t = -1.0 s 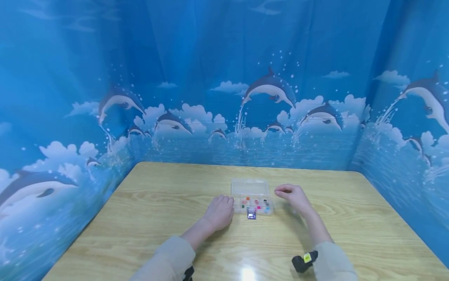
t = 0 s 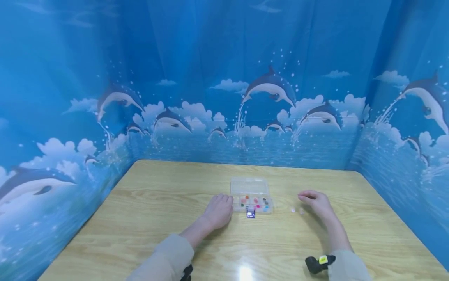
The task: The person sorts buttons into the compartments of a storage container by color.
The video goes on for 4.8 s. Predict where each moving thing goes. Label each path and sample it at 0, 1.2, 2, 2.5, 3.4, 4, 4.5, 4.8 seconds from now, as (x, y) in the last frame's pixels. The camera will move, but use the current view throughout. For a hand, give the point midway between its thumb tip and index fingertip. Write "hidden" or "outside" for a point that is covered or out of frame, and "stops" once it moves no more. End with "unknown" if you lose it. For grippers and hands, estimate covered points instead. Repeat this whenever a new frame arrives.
pale translucent button: (302, 211) (300, 212) (301, 212) (301, 212) (292, 204) (283, 199) (273, 194) (268, 192)
right hand: (299, 195) (300, 211) (300, 212) (301, 213) (292, 205) (282, 199) (272, 194) (267, 193)

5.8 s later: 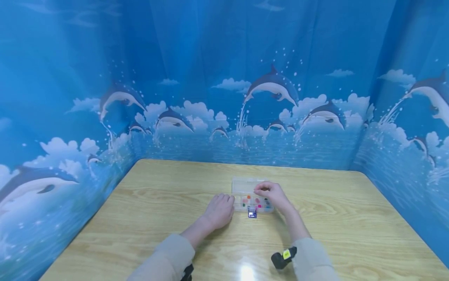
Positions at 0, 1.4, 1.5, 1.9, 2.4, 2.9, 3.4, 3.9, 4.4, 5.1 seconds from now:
pale translucent button: (255, 191) (239, 195) (238, 195) hidden hidden hidden hidden hidden hidden hidden
right hand: (254, 191) (239, 195) (238, 196) (238, 196) (248, 192) (268, 190) (282, 191) (293, 194) (298, 198) (298, 203)

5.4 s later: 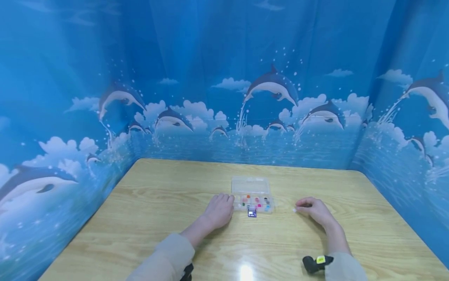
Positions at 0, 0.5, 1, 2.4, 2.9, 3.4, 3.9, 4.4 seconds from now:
small white button: (295, 210) (294, 209) (294, 209) (295, 205) (289, 202) (280, 199) (271, 195) (261, 194)
right hand: (295, 207) (293, 209) (294, 210) (294, 206) (289, 201) (279, 198) (270, 195) (260, 195)

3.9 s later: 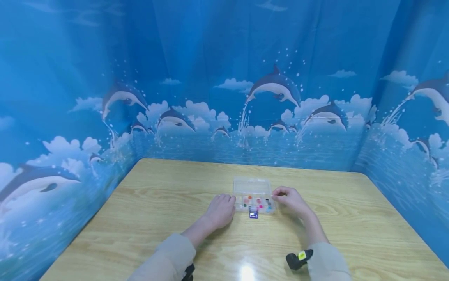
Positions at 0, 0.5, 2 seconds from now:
small white button: (273, 196) (262, 195) hidden
right hand: (272, 196) (262, 196) unknown

